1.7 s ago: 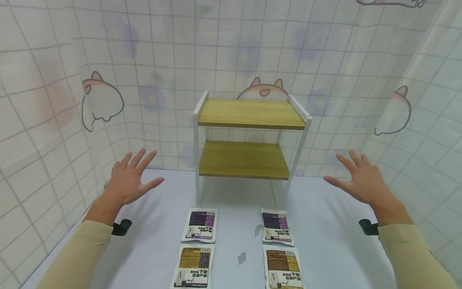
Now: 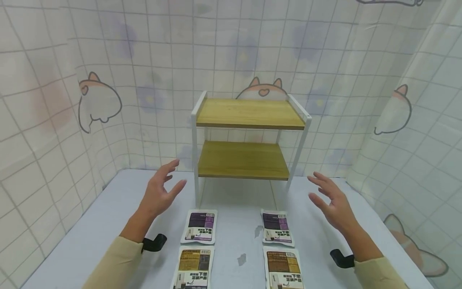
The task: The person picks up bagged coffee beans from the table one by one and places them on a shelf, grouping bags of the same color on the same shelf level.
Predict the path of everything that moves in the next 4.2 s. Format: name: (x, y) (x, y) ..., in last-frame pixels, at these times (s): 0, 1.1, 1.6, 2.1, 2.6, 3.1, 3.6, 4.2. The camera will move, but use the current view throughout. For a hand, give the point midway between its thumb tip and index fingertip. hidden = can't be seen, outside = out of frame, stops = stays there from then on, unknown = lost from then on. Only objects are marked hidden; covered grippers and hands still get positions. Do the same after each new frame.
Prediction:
left hand: (184, 171) (192, 161) (195, 157) (195, 157) (196, 156) stops
right hand: (303, 185) (290, 198) (287, 203) (282, 210) (279, 213) (279, 215) (279, 217) (277, 221)

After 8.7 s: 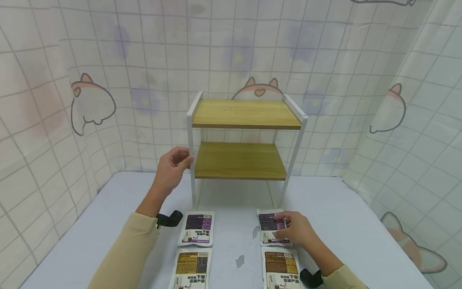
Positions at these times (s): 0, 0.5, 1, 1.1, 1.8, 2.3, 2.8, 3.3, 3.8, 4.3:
purple and white coffee bag: (274, 227) (273, 226) (273, 226) (273, 226) (273, 224) (273, 222) (272, 219) (270, 215) (270, 208) (273, 203)
right hand: (272, 224) (272, 223) (272, 223) (272, 223) (272, 221) (273, 220) (273, 217) (271, 212) (272, 206) (275, 201)

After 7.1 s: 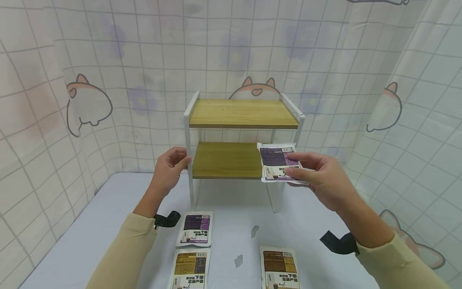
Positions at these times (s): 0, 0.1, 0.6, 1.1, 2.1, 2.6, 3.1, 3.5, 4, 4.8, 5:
purple and white coffee bag: (280, 163) (281, 161) (282, 147) (283, 136) (279, 125) (278, 123) (278, 121) (277, 121) (278, 121) (275, 119) (274, 118)
right hand: (281, 163) (282, 161) (285, 147) (286, 136) (282, 126) (280, 124) (282, 119) (282, 123) stops

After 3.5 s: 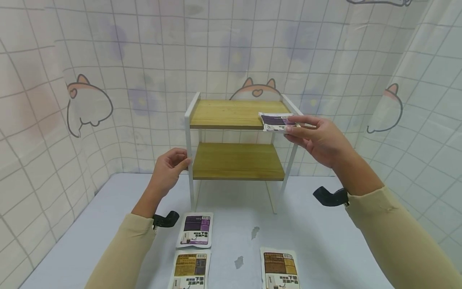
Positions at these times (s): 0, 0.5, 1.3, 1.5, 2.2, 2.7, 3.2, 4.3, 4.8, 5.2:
purple and white coffee bag: (278, 122) (279, 122) (276, 120) (275, 119) (275, 118) (273, 118) (271, 116) (270, 114) stops
right hand: (282, 124) (282, 125) (279, 125) (279, 124) (277, 124) (275, 124) (276, 124) (274, 122) stops

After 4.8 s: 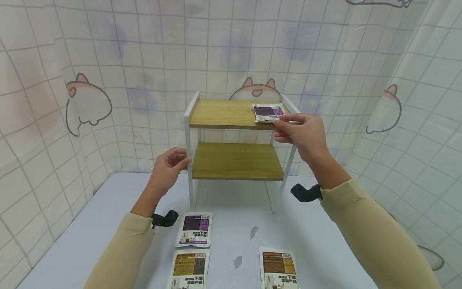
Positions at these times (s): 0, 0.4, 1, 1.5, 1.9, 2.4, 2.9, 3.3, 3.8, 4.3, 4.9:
right hand: (274, 121) (273, 121) (274, 120) (274, 126) (267, 143) (255, 165) (243, 185) (232, 197) (220, 208) (213, 214) (209, 220)

